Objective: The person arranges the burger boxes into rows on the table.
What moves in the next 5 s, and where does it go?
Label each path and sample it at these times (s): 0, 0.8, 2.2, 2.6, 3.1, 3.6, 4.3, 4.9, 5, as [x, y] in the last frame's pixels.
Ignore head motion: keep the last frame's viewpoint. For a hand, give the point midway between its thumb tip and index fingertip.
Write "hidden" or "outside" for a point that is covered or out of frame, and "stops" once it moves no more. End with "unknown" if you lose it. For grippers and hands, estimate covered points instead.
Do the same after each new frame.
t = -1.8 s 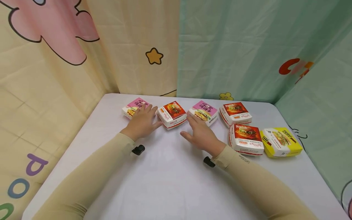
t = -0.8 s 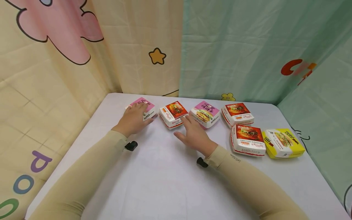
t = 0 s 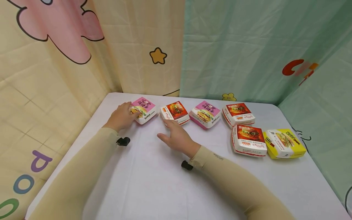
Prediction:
pink burger box: [143, 111] [142, 112] [141, 117] [139, 123] [141, 132] [145, 138] [146, 140] stops
left hand: [133, 107] [133, 111] [132, 118] [131, 123] [133, 130] [136, 137] [138, 137] stops
right hand: [159, 128] [147, 125] [145, 126] [145, 128] [146, 134] [150, 140] stops

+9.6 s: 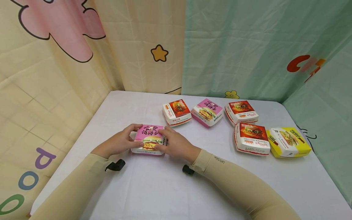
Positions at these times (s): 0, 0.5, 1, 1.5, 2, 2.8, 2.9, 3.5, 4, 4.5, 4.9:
left hand: [142, 135] [141, 135] [141, 135] [141, 134] [141, 134] [138, 115] [140, 112] [153, 107] [162, 108] [164, 111] [163, 111]

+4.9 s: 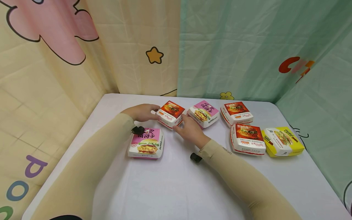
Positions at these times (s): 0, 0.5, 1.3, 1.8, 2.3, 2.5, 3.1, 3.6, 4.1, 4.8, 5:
red and white burger box: [170, 114] [167, 115] [162, 115] [158, 115] [156, 115] stops
left hand: [159, 113] [156, 114] [150, 114] [146, 115] [144, 113] stops
right hand: [176, 121] [174, 120] [170, 117] [167, 115] [164, 114] [163, 114] stops

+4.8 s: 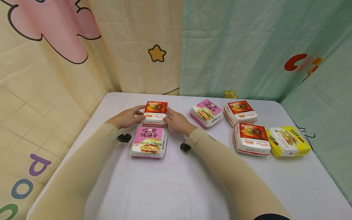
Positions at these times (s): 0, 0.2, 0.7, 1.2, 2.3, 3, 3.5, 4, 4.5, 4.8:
left hand: [144, 111] [144, 111] [145, 111] [145, 111] [144, 111] [145, 110] [142, 108] [148, 99] [165, 95] [176, 95]

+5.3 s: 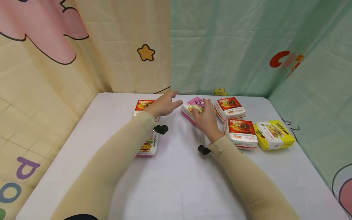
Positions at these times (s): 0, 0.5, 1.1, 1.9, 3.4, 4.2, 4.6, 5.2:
pink burger box: [195, 110] [197, 110] [198, 110] [196, 110] [187, 113] [181, 113] [180, 113] hidden
left hand: [179, 96] [189, 100] [189, 104] [187, 106] [178, 110] [172, 111] [171, 111] unknown
right hand: [197, 103] [201, 107] [202, 109] [201, 109] [194, 110] [188, 110] [187, 110] unknown

